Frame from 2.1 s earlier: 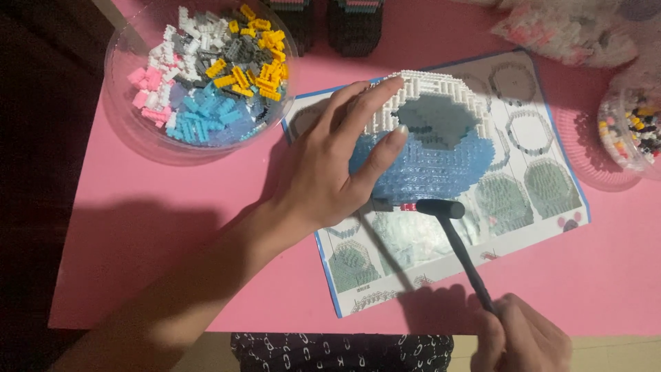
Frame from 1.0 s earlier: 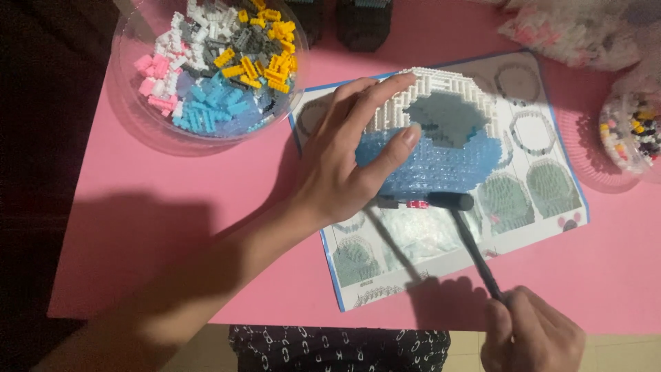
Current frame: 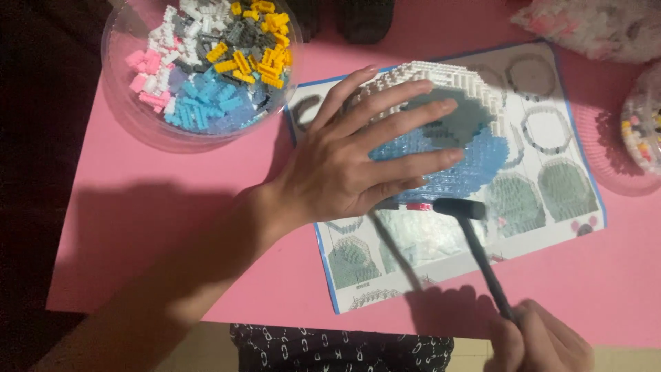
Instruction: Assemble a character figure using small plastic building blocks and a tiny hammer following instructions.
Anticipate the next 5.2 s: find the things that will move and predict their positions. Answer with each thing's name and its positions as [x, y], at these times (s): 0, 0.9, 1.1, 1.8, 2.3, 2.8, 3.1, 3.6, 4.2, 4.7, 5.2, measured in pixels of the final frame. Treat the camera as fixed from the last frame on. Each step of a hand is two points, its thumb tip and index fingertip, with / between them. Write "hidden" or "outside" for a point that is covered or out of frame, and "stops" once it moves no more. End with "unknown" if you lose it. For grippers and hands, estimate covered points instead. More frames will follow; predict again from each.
small black hammer: [479, 253] [493, 264] [506, 264] [489, 225] [506, 230] [538, 238] [545, 258] [515, 272] [487, 259] [514, 264] [524, 277]
blue and white block figure head: [432, 132] [429, 133] [427, 135] [425, 130] [420, 126] [419, 124] [425, 128] [424, 128] [425, 129] [430, 130] [433, 128]
left hand: [427, 178]/[458, 160] [426, 175]/[454, 158] [427, 179]/[456, 159] [399, 125]/[430, 104] [402, 137]/[426, 110] [401, 136]/[427, 111] [415, 151]/[433, 122] [419, 155]/[432, 126] [418, 157]/[433, 129] [423, 159]/[436, 132] [424, 156]/[437, 131]
right hand: [512, 305]/[498, 340] [513, 315]/[500, 344] [526, 312]/[505, 347] [525, 286]/[504, 325] [543, 281]/[521, 324] [582, 294]/[546, 316] [552, 306]/[529, 341] [536, 311]/[514, 357] [515, 321]/[519, 339] [534, 317]/[514, 345] [504, 319]/[507, 336]

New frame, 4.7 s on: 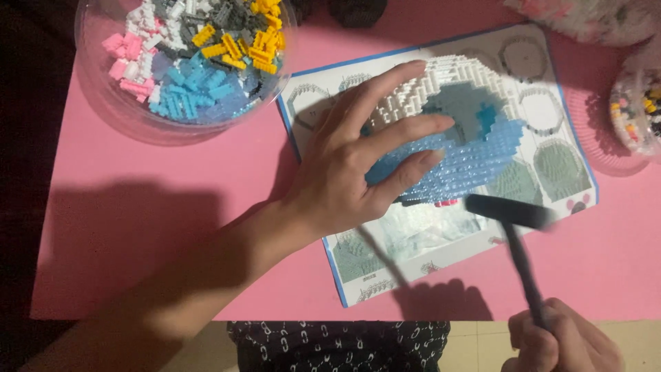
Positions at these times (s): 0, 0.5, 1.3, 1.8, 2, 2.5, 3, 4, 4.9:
small black hammer: [521, 260] [527, 272] [582, 219] [538, 197] [540, 200] [535, 209] outside [648, 153] [632, 160]
blue and white block figure head: [443, 129] [446, 127] [447, 135] [475, 148] [484, 148] [486, 149] [485, 156] [490, 155] [464, 153]
left hand: [437, 160]/[449, 131] [438, 157]/[450, 130] [408, 213]/[442, 128] [433, 184]/[434, 93] [437, 169]/[437, 92] [431, 177]/[434, 86] [427, 216]/[442, 93] [463, 236]/[469, 71] [470, 187]/[470, 103]
right hand: [544, 314]/[521, 340] [509, 314]/[513, 331] [569, 288]/[543, 306] [550, 246]/[535, 266] [550, 245]/[535, 268] [543, 243]/[539, 276] outside/[610, 283] [641, 220]/[590, 237] [631, 226]/[568, 230]

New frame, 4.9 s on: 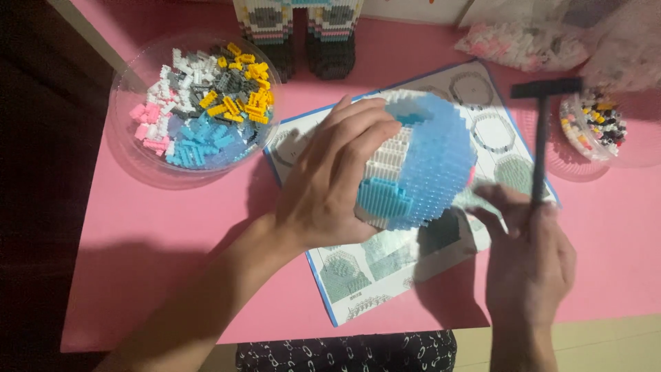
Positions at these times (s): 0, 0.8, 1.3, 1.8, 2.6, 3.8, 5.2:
small black hammer: [540, 155] [488, 271] [478, 284] [549, 312] [507, 309] [546, 312] [560, 210]
left hand: [421, 190]/[394, 122] [392, 237]/[400, 131] [380, 180]/[388, 121] [384, 179]/[390, 122] [392, 193]/[387, 125] [394, 191]/[393, 124] [411, 243]/[410, 141]
right hand: [553, 208]/[506, 218] [532, 319]/[499, 318] [518, 325]/[520, 360] [565, 328]/[547, 353] [514, 341]/[538, 360] [532, 350]/[534, 351] [564, 261]/[536, 289]

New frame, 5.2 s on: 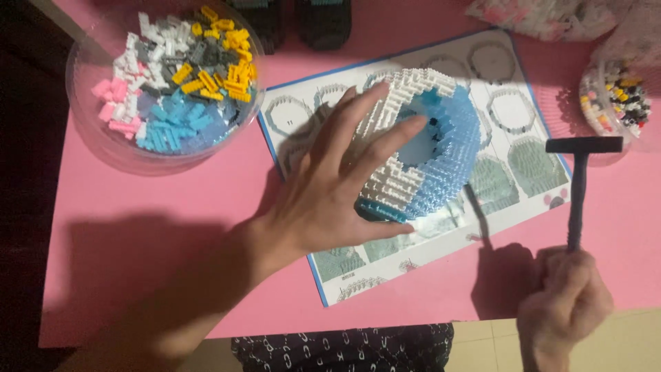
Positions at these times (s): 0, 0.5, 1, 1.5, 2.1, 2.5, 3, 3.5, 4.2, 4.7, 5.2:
small black hammer: [577, 199] [544, 200] [503, 195] [499, 194] [501, 194] [494, 215] [480, 224] [484, 197] [511, 241] [469, 266] [466, 260]
blue and white block figure head: [411, 146] [402, 138] [403, 134] [409, 143] [412, 154] [419, 158] [410, 160] [383, 121] [393, 141] [405, 145] [398, 141]
left hand: [412, 234]/[415, 123] [389, 187]/[378, 104] [357, 141]/[358, 89] [345, 129]/[364, 94] [339, 124]/[375, 90] [347, 127]/[379, 92] [348, 137]/[373, 98] [343, 134]/[343, 81] [397, 201]/[388, 127] [392, 179]/[392, 144] [388, 179]/[389, 145]
right hand: [577, 254]/[544, 283] [548, 253]/[522, 279] [521, 244]/[507, 252] [516, 242]/[503, 261] [517, 243]/[506, 262] [495, 242]/[512, 243] [505, 216]/[538, 207] [513, 250]/[526, 243] [543, 305]/[505, 324] [506, 312]/[490, 324] [507, 304]/[497, 330]

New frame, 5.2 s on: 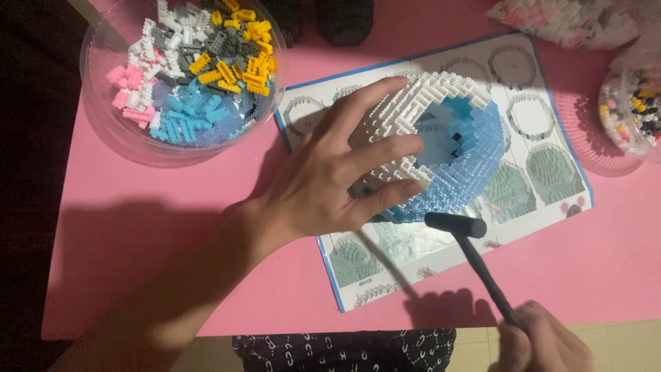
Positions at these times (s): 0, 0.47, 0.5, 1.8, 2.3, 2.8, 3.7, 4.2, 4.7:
small black hammer: [478, 267] [485, 262] [502, 269] [570, 212] [563, 212] [561, 217] [558, 213] [556, 244] [518, 275]
blue and white block figure head: [430, 148] [432, 146] [431, 147] [449, 139] [466, 174] [483, 217] [481, 204] [442, 181] [426, 165]
left hand: [419, 188]/[417, 151] [420, 187]/[421, 152] [419, 188]/[420, 153] [421, 216]/[409, 81] [398, 239]/[421, 110] [382, 268]/[443, 142] [395, 271]/[435, 138] [396, 258]/[420, 152] [377, 239]/[414, 154]
right hand: [520, 313]/[507, 338] [525, 317]/[518, 342] [530, 321]/[522, 344] [567, 276]/[531, 288] [561, 272]/[530, 287] [555, 274]/[525, 290] [555, 274]/[524, 292] [542, 320]/[533, 336] [555, 322]/[539, 342]

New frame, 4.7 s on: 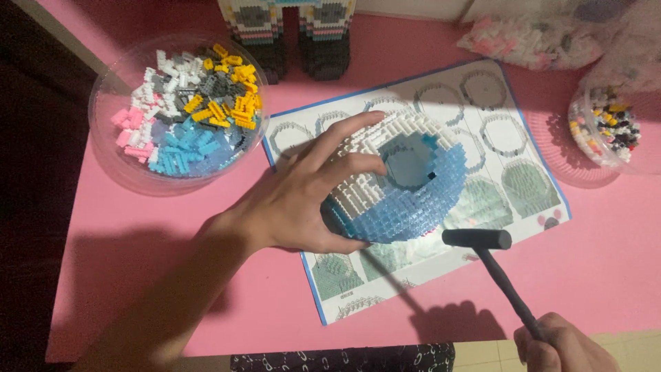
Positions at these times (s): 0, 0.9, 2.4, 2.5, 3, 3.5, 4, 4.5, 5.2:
small black hammer: [502, 282] [519, 278] [529, 223] [530, 222] [542, 236] [550, 294] [505, 288] [520, 297] [549, 222]
blue and white block figure head: [395, 177] [395, 175] [418, 219] [417, 218] [408, 203] [402, 193] [402, 193] [403, 193] [427, 226]
left hand: [357, 247]/[380, 167] [359, 245]/[380, 169] [342, 277]/[376, 165] [341, 281]/[374, 166] [357, 270]/[380, 167] [359, 267]/[388, 186] [357, 263]/[386, 185] [358, 261]/[386, 186] [345, 288]/[386, 174]
right hand: [538, 326]/[528, 349] [546, 341]/[547, 344] [537, 272]/[515, 292] [537, 276]/[513, 297] [547, 298]/[515, 324] [562, 348]/[549, 361] [530, 339]/[537, 351] [535, 347]/[538, 342] [547, 273]/[528, 297]

